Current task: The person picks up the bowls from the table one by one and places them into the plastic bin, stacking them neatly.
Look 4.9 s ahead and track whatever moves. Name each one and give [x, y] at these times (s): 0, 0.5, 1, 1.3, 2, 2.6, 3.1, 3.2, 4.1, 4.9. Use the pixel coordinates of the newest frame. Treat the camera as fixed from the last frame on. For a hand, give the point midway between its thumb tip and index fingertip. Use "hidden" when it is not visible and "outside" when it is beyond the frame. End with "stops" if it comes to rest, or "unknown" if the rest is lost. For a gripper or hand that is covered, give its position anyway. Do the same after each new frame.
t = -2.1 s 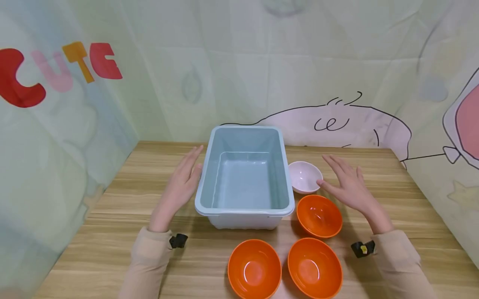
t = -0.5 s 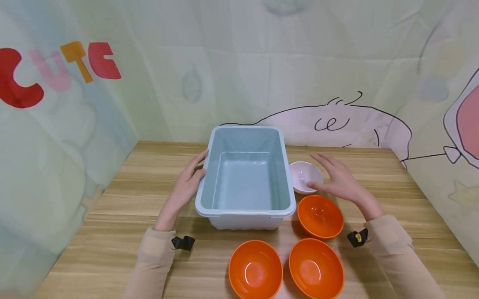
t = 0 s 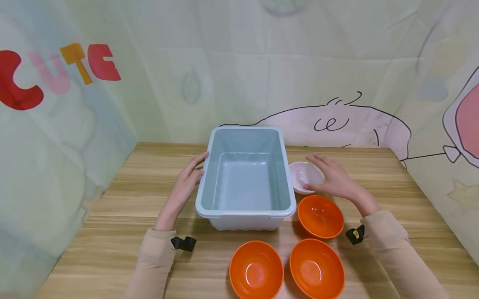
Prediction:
right hand: [295, 171] [291, 174] [289, 174] [286, 175] unknown

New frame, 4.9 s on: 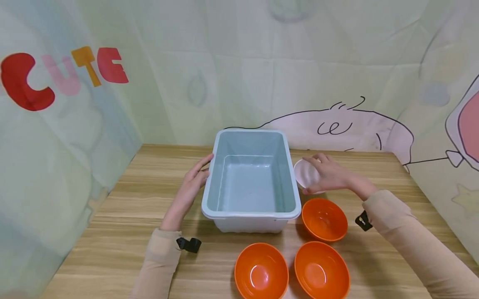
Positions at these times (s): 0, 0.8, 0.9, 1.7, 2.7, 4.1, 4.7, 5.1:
small white bowl: [312, 176] [315, 173] [316, 173] [317, 170] [315, 164] [307, 158] [303, 154] [297, 151]
right hand: [294, 174] [297, 171] [297, 172] [299, 170] [297, 163] [289, 158] [285, 154] [280, 152]

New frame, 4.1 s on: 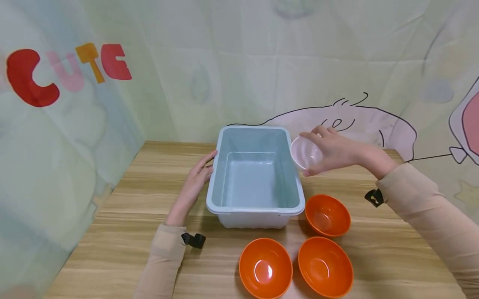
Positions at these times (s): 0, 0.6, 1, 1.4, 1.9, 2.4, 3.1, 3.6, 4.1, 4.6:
small white bowl: [311, 154] [307, 151] [301, 148] [293, 146] [281, 144] [271, 143] [261, 145] [256, 145] [253, 147] [250, 151]
right hand: [292, 154] [288, 151] [284, 148] [276, 146] [265, 144] [255, 144] [243, 145] [237, 145] [233, 146] [229, 149]

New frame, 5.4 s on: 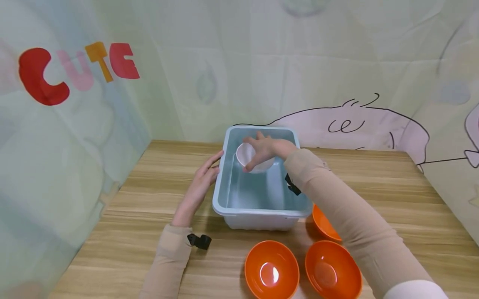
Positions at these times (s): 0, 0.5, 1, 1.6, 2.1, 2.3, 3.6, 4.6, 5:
small white bowl: [255, 156] [255, 160] [256, 164] [254, 167] [255, 168] stops
right hand: [235, 154] [235, 157] [236, 161] [234, 165] stops

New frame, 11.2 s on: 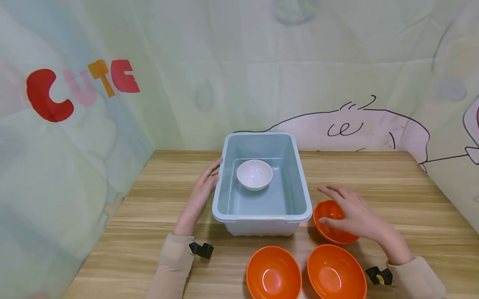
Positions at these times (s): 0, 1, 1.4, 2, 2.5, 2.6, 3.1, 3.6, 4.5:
right hand: [309, 203] [310, 210] [310, 211] [309, 211] [311, 213] stops

